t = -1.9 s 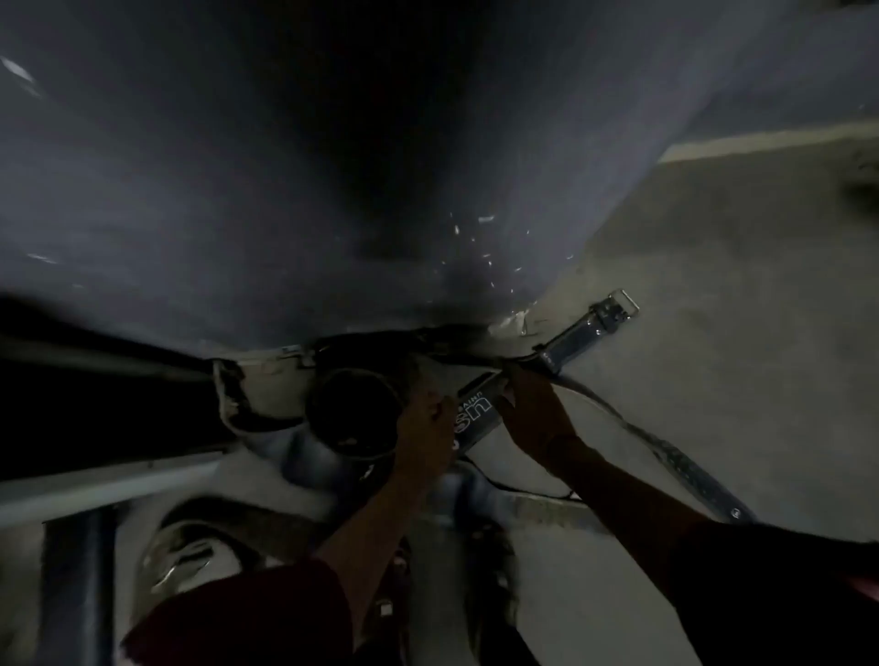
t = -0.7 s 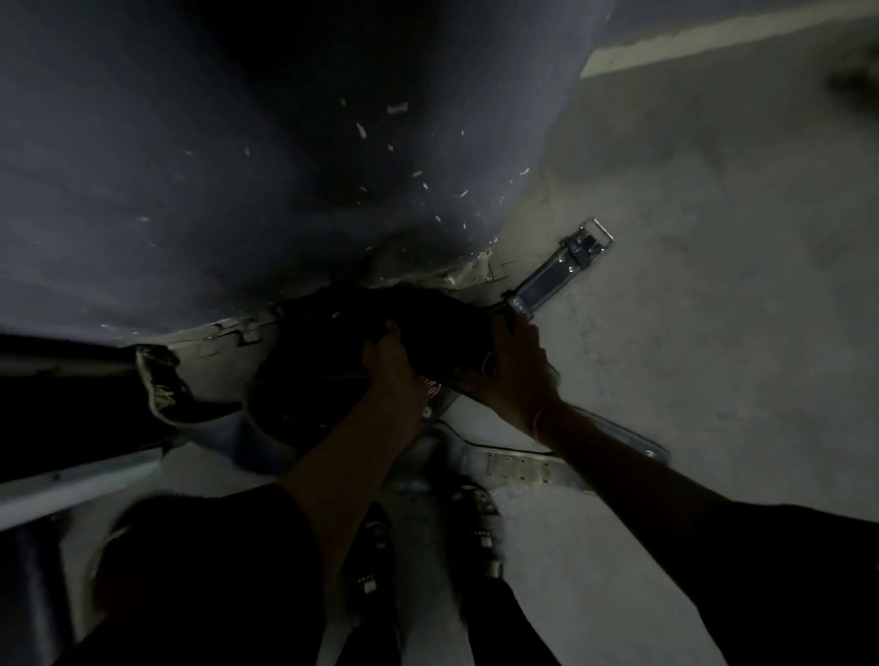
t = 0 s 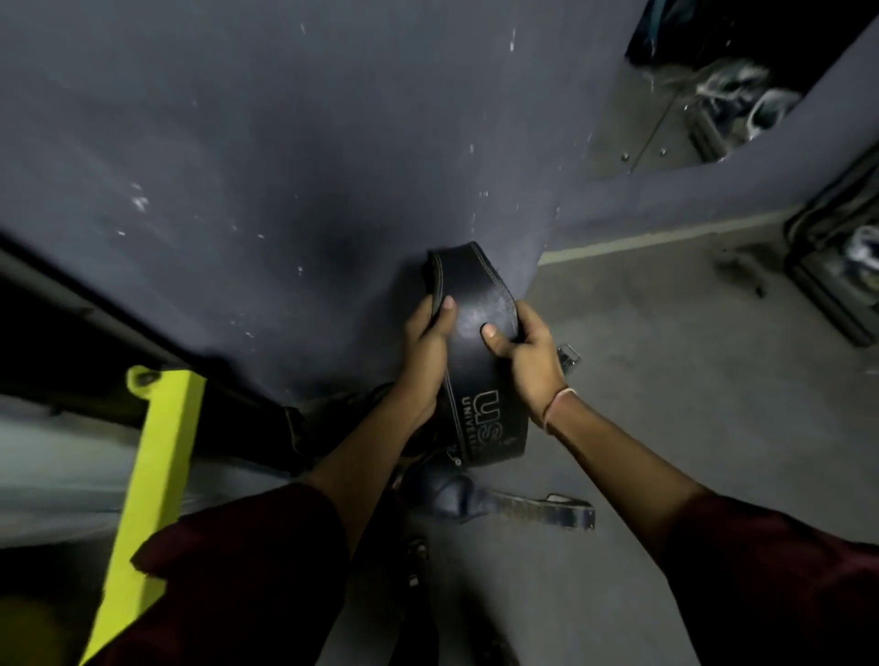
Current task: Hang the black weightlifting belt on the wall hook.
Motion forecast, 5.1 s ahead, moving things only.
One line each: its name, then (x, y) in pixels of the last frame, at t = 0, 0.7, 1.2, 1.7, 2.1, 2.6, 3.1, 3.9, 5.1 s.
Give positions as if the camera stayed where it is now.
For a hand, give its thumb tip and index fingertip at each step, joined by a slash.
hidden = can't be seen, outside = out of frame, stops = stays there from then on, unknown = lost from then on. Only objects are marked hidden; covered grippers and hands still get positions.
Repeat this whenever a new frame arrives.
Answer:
black leather weightlifting belt: (483, 391) (650, 353) hidden hidden hidden hidden hidden hidden hidden

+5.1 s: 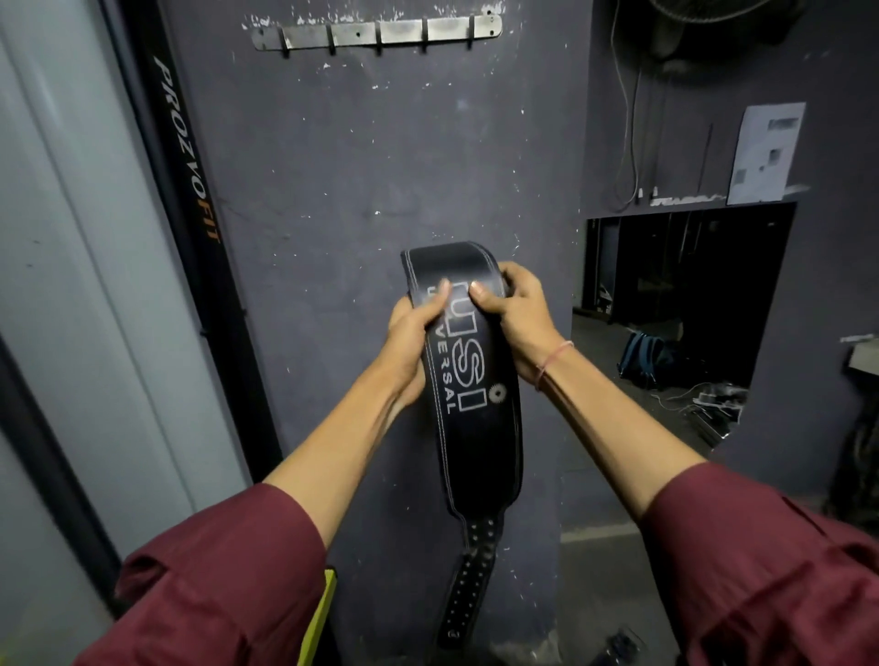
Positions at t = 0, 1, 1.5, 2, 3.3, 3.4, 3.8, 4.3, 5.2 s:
black leather weightlifting belt: (470, 364) (460, 442) (476, 448) (480, 477) (469, 489) (472, 486) (485, 486) (498, 484) (477, 481)
left hand: (455, 293)/(454, 298) (427, 276)/(425, 304) (450, 298)/(450, 326) (413, 259)/(429, 276) (445, 278)/(454, 274) (449, 284)/(457, 279) (470, 350)/(463, 346) (461, 315)/(465, 321) (451, 254)/(465, 257)
right hand: (470, 291)/(476, 282) (466, 437)/(464, 415) (479, 273)/(458, 292) (475, 360)/(470, 348) (471, 374)/(469, 351) (475, 326)/(477, 309) (472, 264)/(479, 249) (490, 274)/(497, 255) (509, 261)/(504, 250)

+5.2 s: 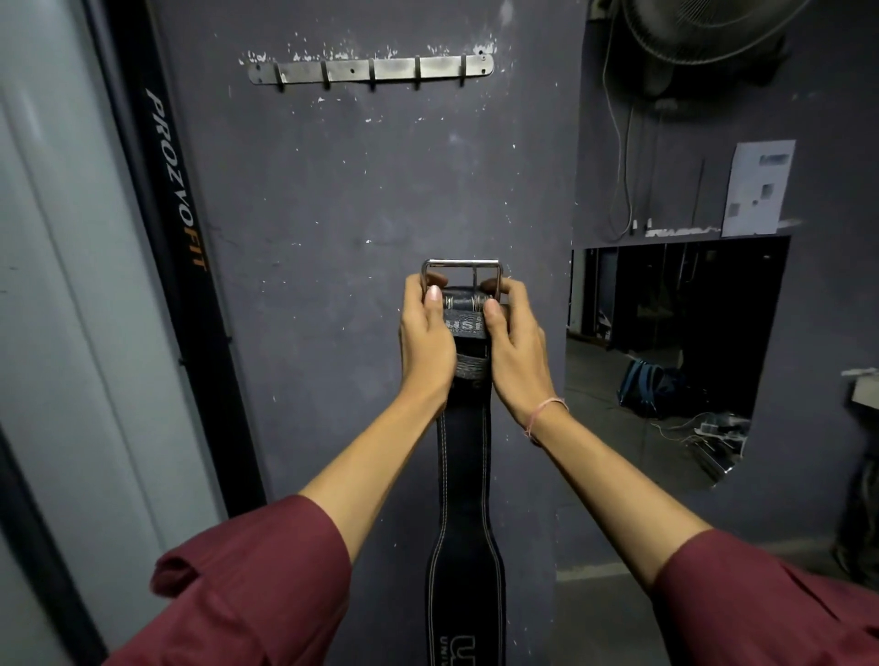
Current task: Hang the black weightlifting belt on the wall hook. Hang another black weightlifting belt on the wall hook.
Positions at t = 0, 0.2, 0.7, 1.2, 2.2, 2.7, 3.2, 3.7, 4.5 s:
black leather weightlifting belt: (464, 522) (469, 515) (479, 452) (480, 334) (471, 265) (477, 320) (477, 347) stops
left hand: (432, 290)/(446, 293) (441, 279)/(461, 289) (431, 243)/(451, 260) (413, 129)/(430, 152) (442, 70)/(445, 97) (442, 156)/(443, 153) (422, 314)/(429, 322) (419, 524)/(430, 541) outside
right hand: (491, 299)/(487, 286) (507, 288)/(493, 295) (497, 245)/(478, 256) (470, 135)/(457, 154) (491, 80)/(484, 101) (477, 163)/(487, 157) (448, 315)/(455, 314) (445, 529)/(444, 528) outside

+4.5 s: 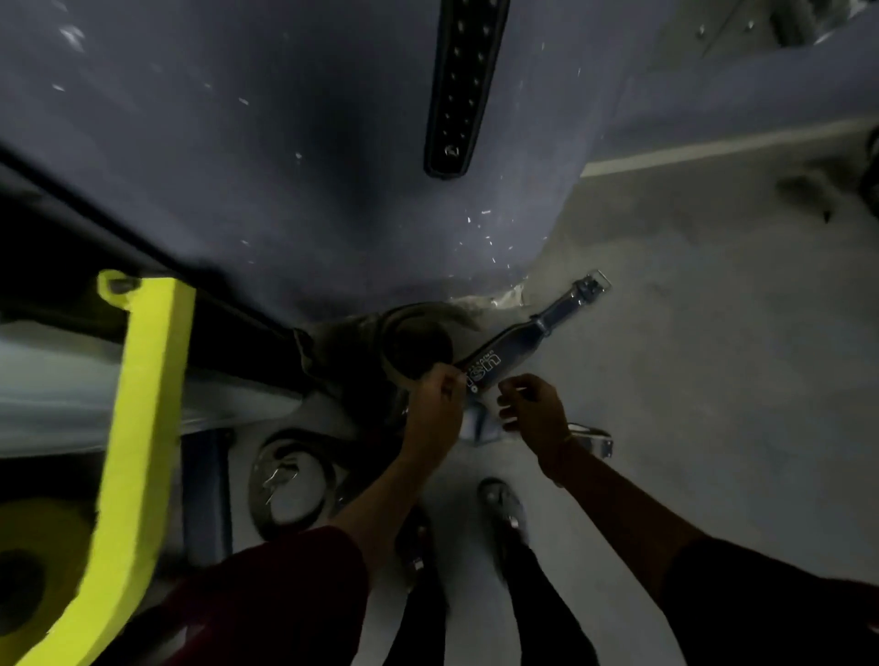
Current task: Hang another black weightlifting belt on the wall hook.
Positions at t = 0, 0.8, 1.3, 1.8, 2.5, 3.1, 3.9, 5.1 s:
wide black leather weightlifting belt: (488, 363) (489, 362) (508, 376) (481, 395) (521, 378) hidden hidden hidden
left hand: (458, 382)/(460, 389) (490, 371)/(467, 361) (502, 366)/(487, 370) (494, 324)/(490, 335) unknown
right hand: (504, 388)/(500, 391) (494, 371)/(495, 375) (512, 369)/(513, 374) (498, 355)/(498, 349) unknown

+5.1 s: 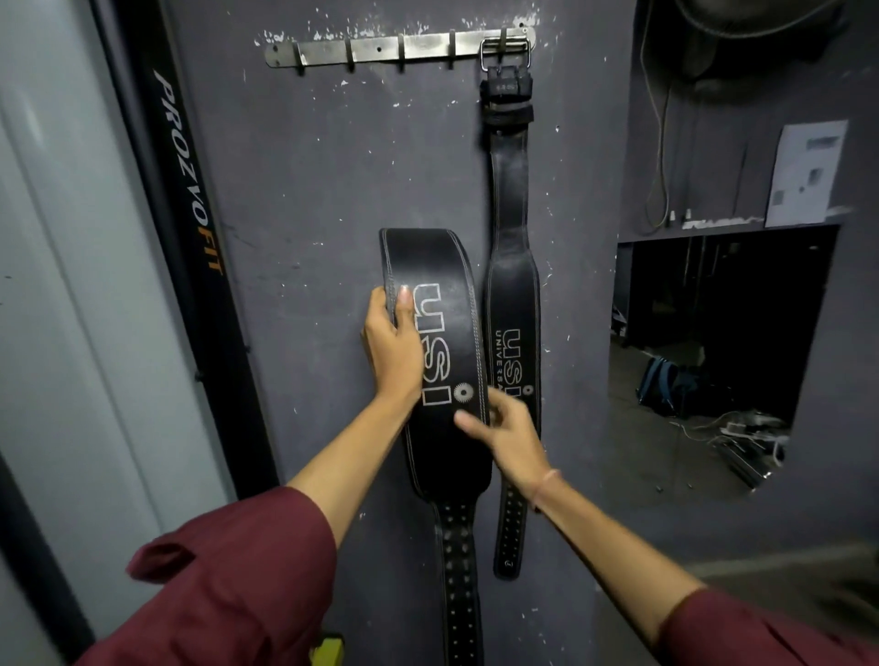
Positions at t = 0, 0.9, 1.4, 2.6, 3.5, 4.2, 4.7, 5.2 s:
wide black leather weightlifting belt: (442, 364) (456, 346) (470, 350) (473, 424) (477, 474) (494, 510) (468, 510) (464, 510)
left hand: (403, 290)/(412, 305) (422, 269)/(423, 282) (479, 425)/(456, 400) (419, 275)/(423, 270) (441, 310)/(453, 340) (461, 337)/(464, 322) (441, 292)/(450, 287) (437, 295)/(448, 294)
right hand: (457, 416)/(457, 395) (447, 311)/(455, 292) (468, 307)/(467, 292) (470, 365)/(483, 376) (474, 301)/(467, 304) (478, 357)/(483, 372) (475, 456)/(473, 450) (466, 391)/(462, 378)

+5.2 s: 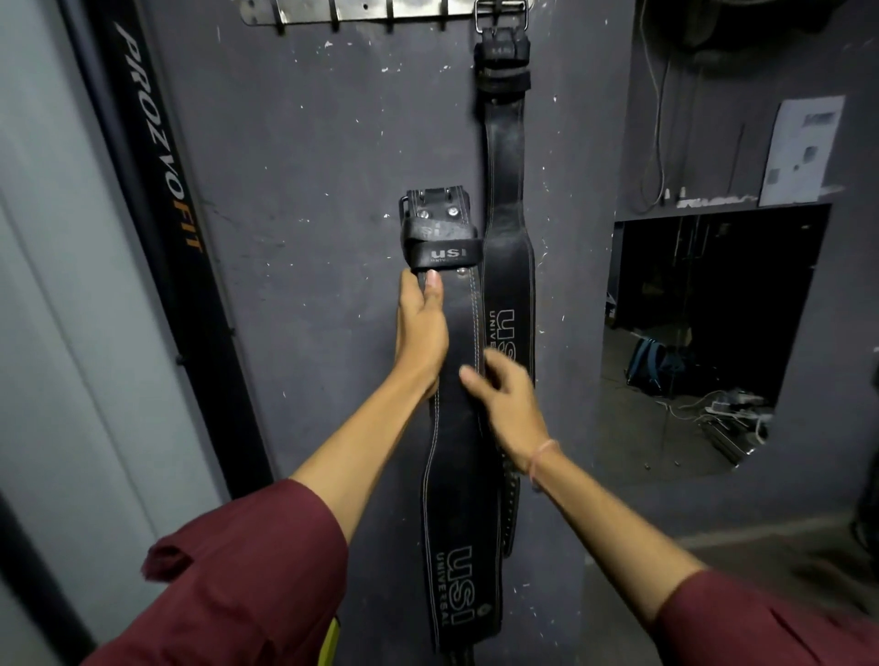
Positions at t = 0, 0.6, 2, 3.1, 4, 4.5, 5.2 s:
wide black leather weightlifting belt: (461, 494) (490, 494) (483, 512) (418, 493) (459, 294) (458, 228) (452, 259)
left hand: (431, 273)/(443, 272) (474, 306)/(472, 308) (441, 274)/(452, 293) (401, 283)/(399, 272) (417, 115)/(427, 139) (424, 8)/(432, 41) (424, 94)/(418, 98)
right hand: (463, 373)/(459, 360) (487, 242)/(483, 237) (474, 408)/(482, 366) (448, 260)/(450, 250) (469, 100)/(469, 133) (475, 4)/(467, 25) (451, 108)/(467, 69)

